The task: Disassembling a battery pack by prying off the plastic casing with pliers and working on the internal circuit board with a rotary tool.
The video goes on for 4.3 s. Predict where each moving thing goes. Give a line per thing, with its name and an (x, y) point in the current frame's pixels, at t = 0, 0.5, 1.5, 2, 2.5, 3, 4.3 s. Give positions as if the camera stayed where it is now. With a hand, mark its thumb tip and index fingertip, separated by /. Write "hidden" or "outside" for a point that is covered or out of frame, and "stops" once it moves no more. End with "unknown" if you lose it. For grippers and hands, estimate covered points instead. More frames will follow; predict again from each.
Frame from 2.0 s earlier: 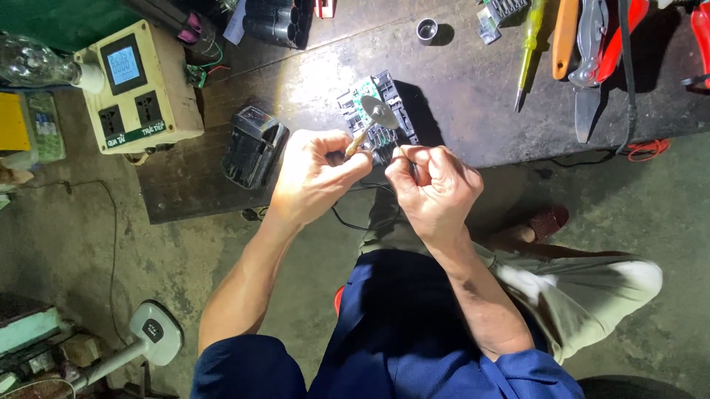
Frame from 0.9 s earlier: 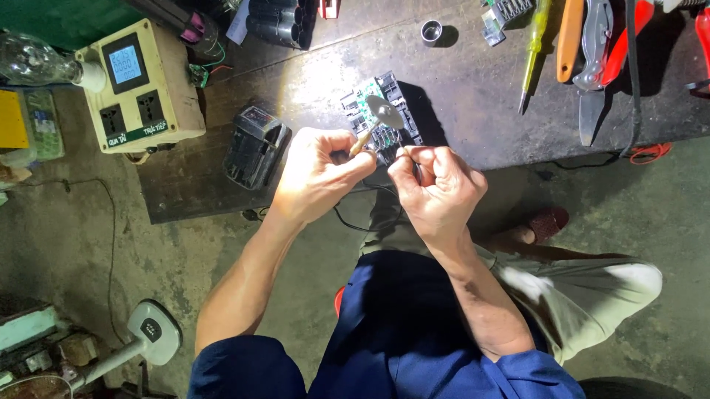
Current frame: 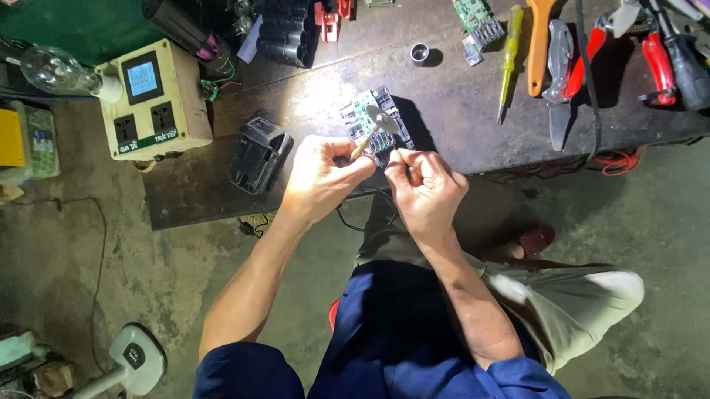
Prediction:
rotary tool with cutting disc: (364, 142) (409, 246) hidden hidden hidden hidden hidden
left hand: (370, 161)/(363, 175) (439, 247)/(436, 261) (433, 267)/(427, 261) (422, 275)/(421, 263) (380, 302)/(380, 294) (327, 295)/(326, 283) (397, 167)/(355, 119)
right hand: (401, 154)/(401, 161) (444, 309)/(456, 240) (624, 121)/(633, 101) unknown

